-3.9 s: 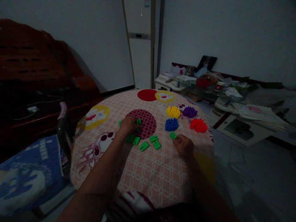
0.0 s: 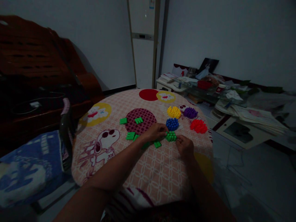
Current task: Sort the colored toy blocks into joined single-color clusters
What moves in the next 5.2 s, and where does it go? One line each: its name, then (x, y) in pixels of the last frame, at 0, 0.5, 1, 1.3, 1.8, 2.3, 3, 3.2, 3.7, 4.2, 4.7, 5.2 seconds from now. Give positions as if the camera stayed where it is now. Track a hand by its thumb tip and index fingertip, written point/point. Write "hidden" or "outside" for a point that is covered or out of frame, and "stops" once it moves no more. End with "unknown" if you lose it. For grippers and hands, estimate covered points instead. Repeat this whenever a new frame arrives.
green toy block: (139, 120) (139, 120) (142, 117) (159, 132) (166, 136) (166, 136) hidden hidden hidden hidden hidden hidden
green toy block: (123, 121) (123, 121) (123, 121) (123, 121) (123, 121) (123, 121) (126, 117) (139, 115) (173, 138) hidden hidden hidden
left hand: (166, 135)/(167, 134) (150, 122)/(152, 120) (141, 120)/(142, 120) (155, 130)/(159, 130) (162, 137)/(166, 135) (163, 139)/(167, 134) (128, 120)/(126, 119) (141, 118)/(142, 114) (172, 141)/(174, 139) (173, 142)/(174, 140) (153, 120)/(154, 117) (131, 137)/(133, 134)

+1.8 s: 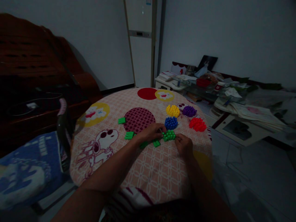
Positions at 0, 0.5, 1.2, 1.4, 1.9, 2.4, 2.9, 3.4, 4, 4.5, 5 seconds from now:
green toy block: (122, 121) (122, 121) (124, 117) (137, 114) (171, 137) hidden hidden hidden hidden hidden hidden
green toy block: (129, 136) (129, 136) (129, 136) (129, 136) (129, 136) (129, 136) (130, 137) (131, 138) (175, 130) (181, 130) (177, 132)
left hand: (161, 136)/(165, 134) (162, 138)/(166, 133) (127, 120)/(125, 119) (139, 117)/(140, 114) (171, 140)/(172, 137) (172, 141)/(173, 139) (152, 119)/(153, 116) (130, 136)/(132, 134) (172, 130)/(173, 128) (167, 126)/(168, 126) (150, 137)/(154, 137)
right hand: (177, 139)/(174, 138) (177, 139)/(174, 138) (178, 139)/(174, 138) (177, 139)/(174, 138) (177, 138)/(174, 138) (177, 139)/(174, 138) (177, 139)/(174, 138) (177, 139)/(174, 138) (177, 137)/(178, 131) (182, 135)/(180, 131) (178, 134)/(175, 135)

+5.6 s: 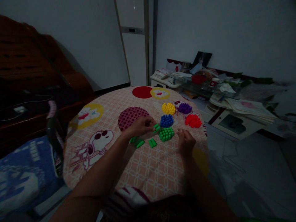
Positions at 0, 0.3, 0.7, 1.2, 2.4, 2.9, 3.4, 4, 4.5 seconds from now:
green toy block: (134, 140) (134, 140) (134, 140) (134, 140) (134, 140) (134, 140) (133, 140) (157, 127) (163, 132)
green toy block: (157, 128) (169, 132) (175, 133) (173, 134) hidden hidden hidden hidden hidden
green toy block: (153, 143) (153, 143) (153, 143) (154, 143) (174, 139) (174, 139) (174, 139) (174, 139) hidden
left hand: (155, 131)/(154, 128) (167, 137)/(166, 133) (165, 134)/(165, 131) (154, 149)/(152, 142) (175, 141)/(175, 142) (169, 137)/(169, 134) (136, 139)/(134, 135) (160, 131)/(161, 129) (162, 136)/(168, 131)
right hand: (181, 131)/(177, 133) (172, 136)/(171, 133) (177, 136)/(176, 134) (174, 138)/(174, 136) (183, 134)/(180, 132) (180, 134)/(177, 133) stops

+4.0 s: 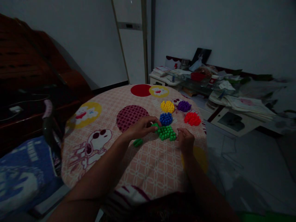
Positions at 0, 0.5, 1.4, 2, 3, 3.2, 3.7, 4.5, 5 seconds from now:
green toy block: (155, 126) (162, 131) hidden hidden hidden hidden hidden hidden hidden
green toy block: (138, 142) (138, 142) (138, 142) (137, 145) (159, 133) (160, 135) (162, 138) stops
left hand: (159, 129)/(160, 128) (161, 134)/(167, 129) (169, 139)/(171, 137) (140, 146)/(140, 141) (156, 134)/(162, 132) (156, 137)/(162, 134) (158, 138)/(161, 136) (158, 142)/(158, 131) (163, 128)/(159, 128)

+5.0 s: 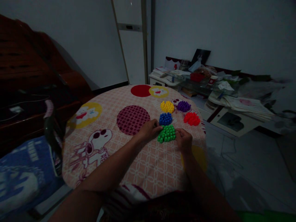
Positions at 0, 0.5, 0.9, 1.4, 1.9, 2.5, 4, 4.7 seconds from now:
blue block cluster: (166, 119) (166, 119) (166, 119) (166, 119) (166, 119) (166, 119) (161, 118) (136, 111)
red block cluster: (191, 119) (191, 119) (191, 119) (191, 119) (191, 119) (191, 119) (171, 120) (145, 128)
purple block cluster: (184, 107) (184, 107) (184, 107) (184, 107) (184, 107) (184, 107) (184, 107) (177, 103)
left hand: (163, 128)/(158, 128) (160, 135)/(161, 131) (159, 134)/(158, 129) (158, 137)/(161, 130) (159, 146)/(163, 127) (161, 145)/(165, 127) (162, 135)/(167, 127) (131, 114)/(131, 109)
right hand: (177, 132)/(174, 132) (177, 132)/(174, 131) (178, 132)/(176, 130) (176, 133)/(172, 129) (176, 132)/(172, 127) (173, 138)/(170, 127) (171, 115)/(171, 114) (176, 101)/(177, 97)

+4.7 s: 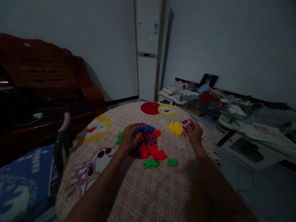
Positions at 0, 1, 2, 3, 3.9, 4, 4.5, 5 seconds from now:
purple block cluster: (188, 126) (138, 130) hidden hidden hidden hidden hidden hidden
yellow toy block: hidden hidden hidden hidden (152, 131) (154, 130) (162, 124) (162, 124)
left hand: (140, 134)/(141, 129) (130, 131)/(130, 123) (142, 124)/(142, 120) (130, 128)/(132, 120) (137, 122)/(138, 121) (136, 122)/(138, 122) (140, 124)/(142, 122) (147, 127)/(151, 127)
right hand: (186, 124)/(188, 119) (141, 124)/(137, 120) (144, 146)/(135, 139) (152, 122)/(150, 124) (151, 135)/(150, 130) (153, 133)/(152, 131) (162, 124)/(160, 124) (165, 122)/(163, 117)

